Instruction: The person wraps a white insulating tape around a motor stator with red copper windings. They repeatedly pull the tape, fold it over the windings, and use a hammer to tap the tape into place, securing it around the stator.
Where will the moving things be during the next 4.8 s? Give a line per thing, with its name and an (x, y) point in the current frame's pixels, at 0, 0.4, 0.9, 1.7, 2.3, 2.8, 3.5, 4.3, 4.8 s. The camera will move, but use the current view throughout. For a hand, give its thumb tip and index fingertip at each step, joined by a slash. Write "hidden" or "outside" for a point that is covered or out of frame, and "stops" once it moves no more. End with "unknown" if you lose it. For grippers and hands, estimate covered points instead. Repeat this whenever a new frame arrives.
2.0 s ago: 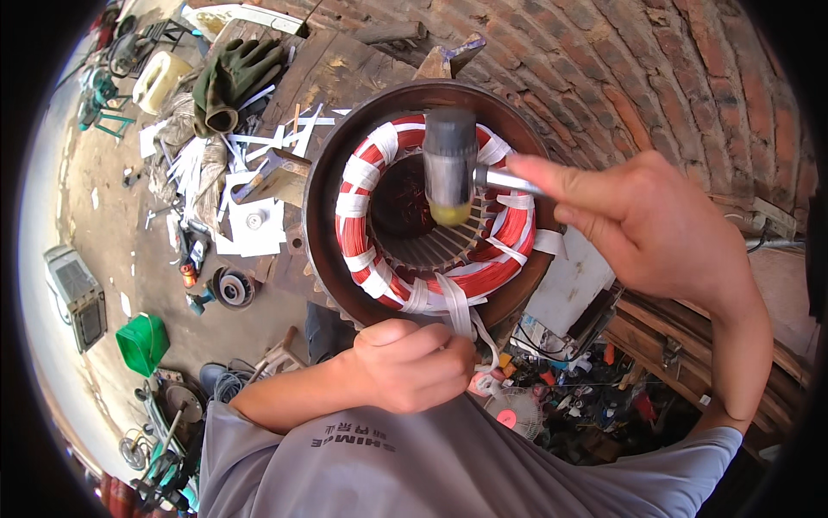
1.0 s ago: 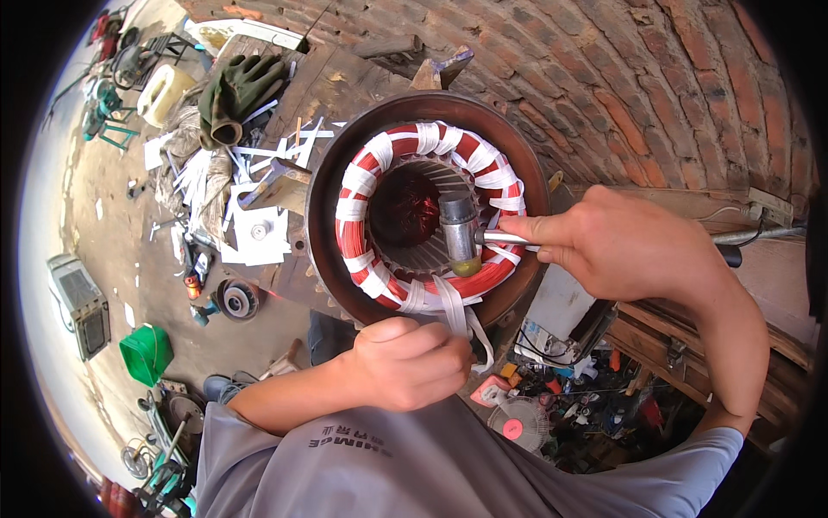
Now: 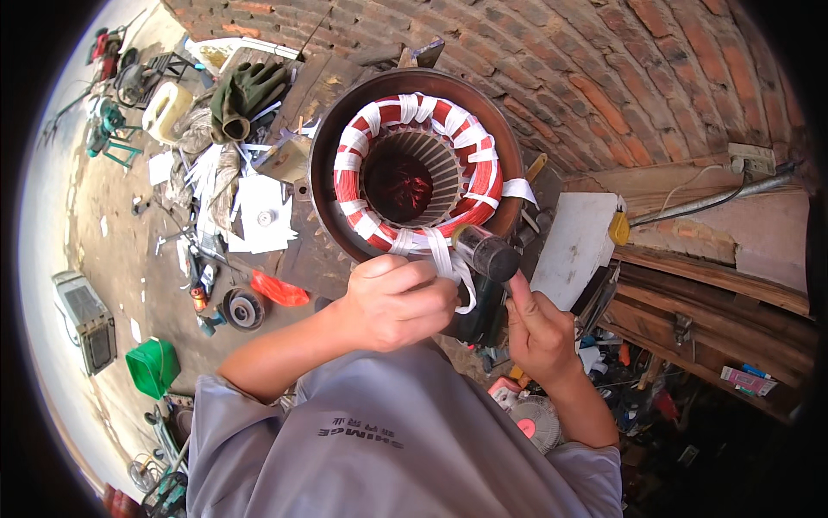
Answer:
soft-faced mallet: (502, 269) (505, 262) (532, 241) (610, 187) (524, 230) (534, 231) stops
white insulating tape strip: (446, 262) (443, 262) (439, 263) (438, 267) (427, 268) (433, 257) (422, 268) (483, 230) (501, 250)
left hand: (434, 311)/(443, 302) (434, 308)/(444, 299) (429, 300)/(439, 301) (424, 304)/(444, 294) (407, 302)/(426, 288) (420, 307)/(437, 294) (421, 255)/(393, 243) (404, 251)/(376, 229) (408, 253)/(385, 238)
right hand: (518, 304)/(520, 266) (512, 302)/(505, 253) (532, 284)/(536, 234) (586, 230)/(589, 189) (516, 245)/(521, 231) (433, 262)/(436, 303) (433, 293)/(430, 297) (522, 225)/(535, 252) (524, 255)/(541, 276)

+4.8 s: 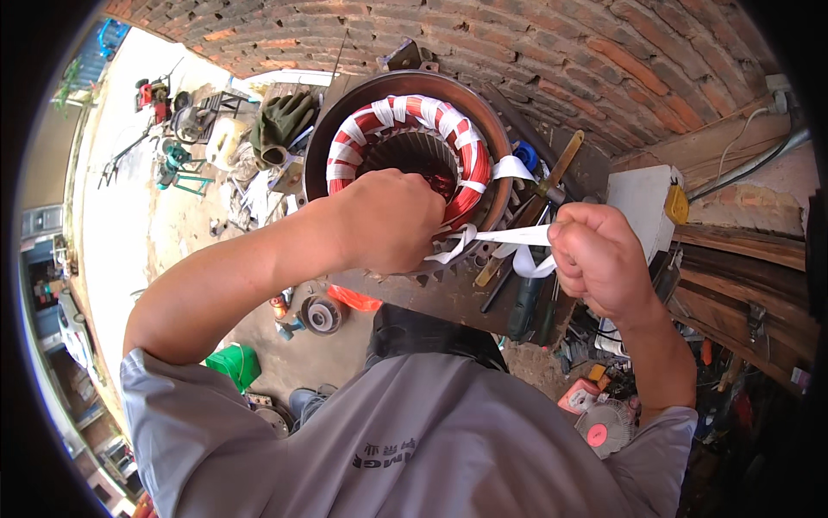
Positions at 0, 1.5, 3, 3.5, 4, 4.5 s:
white insulating tape strip: (511, 236) (519, 247) (500, 240) (496, 231) (500, 202) (526, 177)
left hand: (420, 245)/(398, 232) (430, 255)/(418, 234) (425, 255)/(421, 221) (423, 277)/(416, 264) (429, 266)/(421, 247) (300, 217)/(279, 168)
right hand: (536, 240)/(554, 263) (607, 256)/(592, 263) (611, 226)/(585, 259) (526, 213)/(552, 237) (573, 137)/(571, 184) (555, 124)/(537, 154)

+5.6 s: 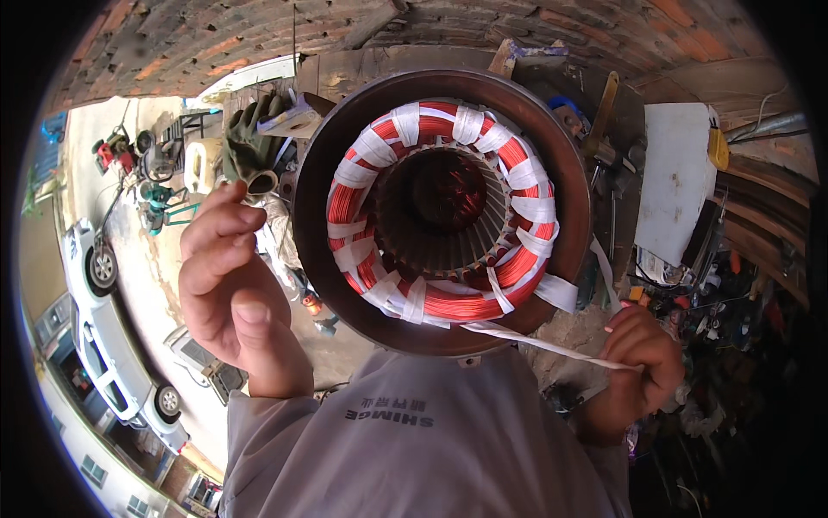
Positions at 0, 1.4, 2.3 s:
white insulating tape strip: (556, 348) (309, 470) (405, 340)
left hand: (281, 326)/(273, 246) (292, 493)/(282, 485) (416, 386)/(401, 355)
right hand: (604, 393)/(619, 361) (443, 473)/(432, 462) (415, 399)/(423, 398)

